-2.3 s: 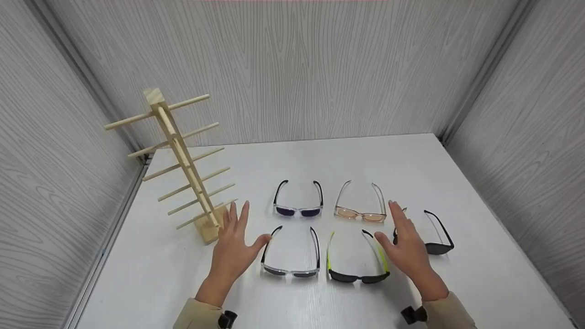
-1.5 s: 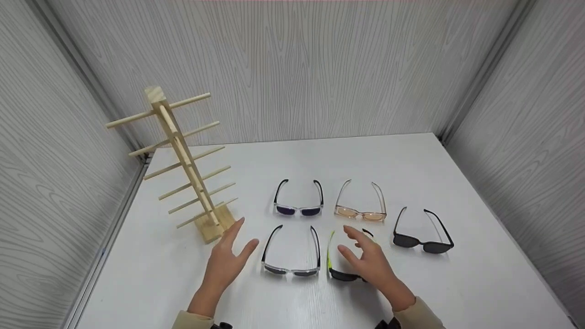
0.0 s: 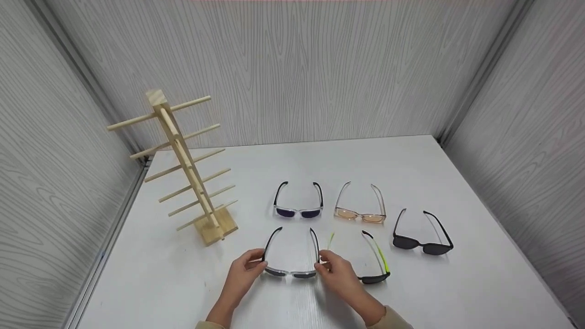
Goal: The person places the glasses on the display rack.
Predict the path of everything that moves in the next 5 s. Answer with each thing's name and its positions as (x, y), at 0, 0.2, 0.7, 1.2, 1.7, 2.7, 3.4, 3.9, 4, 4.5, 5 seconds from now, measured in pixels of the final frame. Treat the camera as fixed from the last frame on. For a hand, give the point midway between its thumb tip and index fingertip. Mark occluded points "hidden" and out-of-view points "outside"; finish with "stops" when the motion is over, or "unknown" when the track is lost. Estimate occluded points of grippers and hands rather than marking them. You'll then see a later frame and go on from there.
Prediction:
clear-framed sunglasses with dark gray lenses: (290, 272) (289, 273) (287, 271) (288, 263) (290, 257) (281, 251) (270, 252) (263, 253) (261, 252) (252, 251) (241, 249)
left hand: (262, 251) (262, 253) (261, 252) (260, 247) (260, 245) (250, 243) (237, 246) (232, 250) (230, 250) (221, 251) (210, 249)
right hand: (312, 254) (310, 256) (309, 258) (309, 251) (311, 241) (302, 234) (290, 231) (281, 229) (279, 229) (267, 226) (255, 224)

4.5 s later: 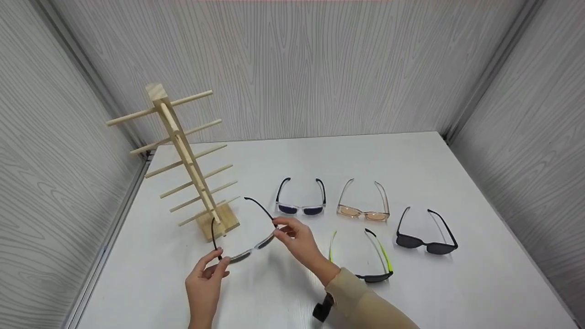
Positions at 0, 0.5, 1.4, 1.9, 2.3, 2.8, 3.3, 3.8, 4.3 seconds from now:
clear-framed sunglasses with dark gray lenses: (253, 249) (242, 246) (227, 235) (224, 231) stops
left hand: (222, 248) (212, 246) (196, 238) (194, 230) (192, 230) (193, 231) (187, 229) (182, 238) (184, 245)
right hand: (269, 223) (257, 221) (240, 214) (237, 208) (235, 211) (235, 210) (241, 211) (247, 212) (250, 217)

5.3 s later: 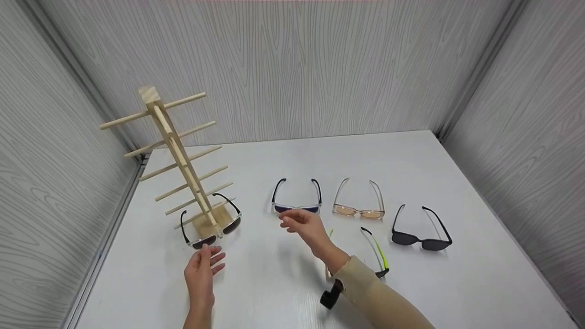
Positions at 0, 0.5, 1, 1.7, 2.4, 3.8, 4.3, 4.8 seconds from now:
black sunglasses with neon yellow arms: (376, 272) (376, 272) (376, 272) (376, 272) (376, 272) (357, 274) (356, 273) (350, 267)
left hand: (207, 239) (222, 233) (241, 229) (268, 231) (295, 237) (330, 258) (328, 259) (322, 251)
right hand: (279, 213) (297, 214) (316, 215) (341, 222) (375, 228) (380, 254) (379, 254) (373, 248)

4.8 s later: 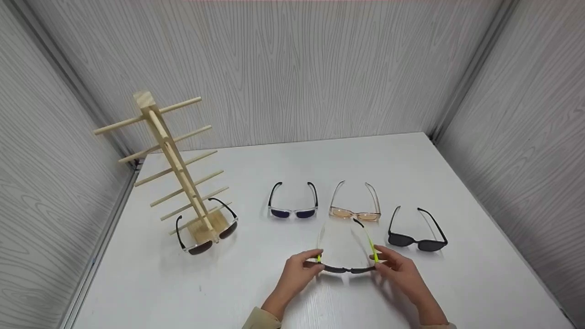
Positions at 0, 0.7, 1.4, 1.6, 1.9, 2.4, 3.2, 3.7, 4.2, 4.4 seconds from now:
black sunglasses with neon yellow arms: (348, 270) (340, 262) (331, 258) (328, 258) (322, 258) (314, 256) (297, 250) (286, 247) (270, 241) (264, 240)
left hand: (319, 254) (311, 247) (300, 245) (296, 244) (292, 245) (284, 246) (264, 244) (252, 244) (236, 243) (231, 244)
right hand: (369, 250) (362, 242) (353, 239) (349, 237) (345, 236) (336, 237) (319, 230) (306, 224) (287, 214) (282, 213)

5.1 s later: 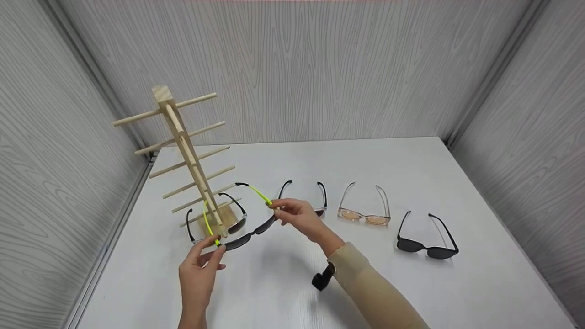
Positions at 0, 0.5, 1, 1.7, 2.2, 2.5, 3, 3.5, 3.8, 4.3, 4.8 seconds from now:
black sunglasses with neon yellow arms: (253, 233) (238, 229) (223, 223) (220, 220) stops
left hand: (218, 236) (203, 231) (189, 223) (185, 221) (184, 219) (180, 222) (184, 233) (201, 240) (210, 242) (231, 240) (253, 239)
right hand: (268, 206) (253, 201) (241, 198) (235, 197) (238, 195) (243, 198) (258, 210) (266, 219) (274, 224) (294, 222) (309, 222)

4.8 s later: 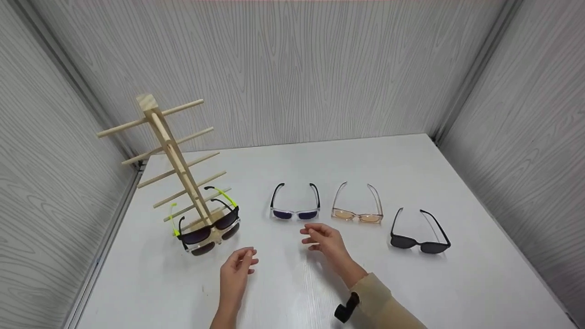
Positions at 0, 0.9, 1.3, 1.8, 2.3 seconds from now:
left hand: (247, 244) (265, 225) (267, 221) (265, 212) (265, 206)
right hand: (303, 224) (323, 214) (323, 214) (319, 209) (316, 206)

